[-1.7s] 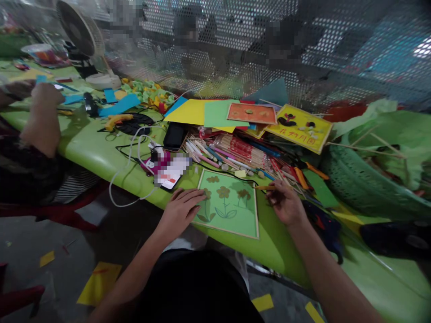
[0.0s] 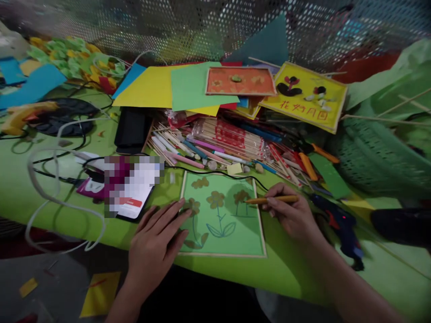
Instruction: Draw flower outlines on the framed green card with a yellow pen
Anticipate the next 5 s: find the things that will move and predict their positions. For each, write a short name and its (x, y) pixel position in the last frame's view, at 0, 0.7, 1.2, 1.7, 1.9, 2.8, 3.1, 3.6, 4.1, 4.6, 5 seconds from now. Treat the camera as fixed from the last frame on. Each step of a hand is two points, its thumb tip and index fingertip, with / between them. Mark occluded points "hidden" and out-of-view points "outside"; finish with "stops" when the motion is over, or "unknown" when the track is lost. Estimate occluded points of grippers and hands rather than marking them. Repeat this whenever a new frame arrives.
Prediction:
yellow pen: (271, 200) (267, 202) (267, 200) (268, 201) (268, 202) (269, 202) (267, 204) (268, 203) (267, 205) (266, 208) (266, 210)
right hand: (267, 199)/(270, 198) (259, 200)/(262, 202) (259, 199)/(263, 201) (260, 199)/(263, 201) (260, 199)/(264, 201) (261, 199)/(264, 201) (258, 200)/(262, 203) (259, 202)/(263, 204) (259, 201)/(262, 204) (259, 205)/(261, 207) (257, 206)/(260, 207)

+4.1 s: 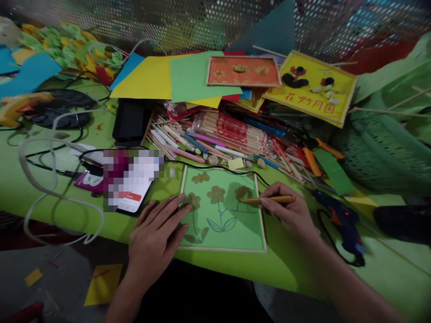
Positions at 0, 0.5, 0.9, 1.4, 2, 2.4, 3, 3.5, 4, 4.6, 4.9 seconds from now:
right hand: (260, 197)/(263, 199) (260, 201)/(262, 202) (258, 201)/(261, 202) (258, 203)/(262, 205) (260, 196)/(266, 199) (261, 196)/(265, 199) (260, 201)/(263, 204) (260, 201)/(264, 203) (262, 197)/(265, 197) (261, 205)/(264, 205) (260, 208)/(263, 209)

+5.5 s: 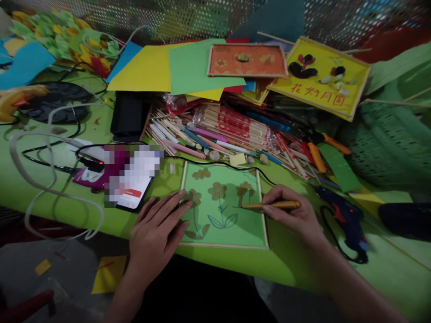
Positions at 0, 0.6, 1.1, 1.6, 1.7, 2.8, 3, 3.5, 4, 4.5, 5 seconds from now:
yellow pen: (271, 205) (273, 198) (274, 197) (274, 197) (274, 198) (272, 202) (273, 199) (274, 197) (272, 204) stops
right hand: (262, 206)/(265, 206) (264, 197)/(267, 198) (264, 196)/(269, 197) (265, 196)/(269, 198) (265, 198)/(268, 199) (263, 202)/(266, 203) (264, 199)/(267, 200) (265, 197)/(269, 197) (261, 204)/(266, 204) stops

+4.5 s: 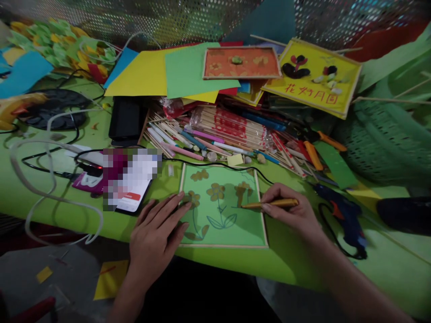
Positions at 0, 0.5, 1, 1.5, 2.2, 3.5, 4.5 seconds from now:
right hand: (260, 204)/(265, 206) (260, 204)/(265, 206) (263, 196)/(267, 198) (262, 200)/(265, 202) (263, 196)/(267, 196) (263, 197)/(267, 198) (262, 201)/(266, 202)

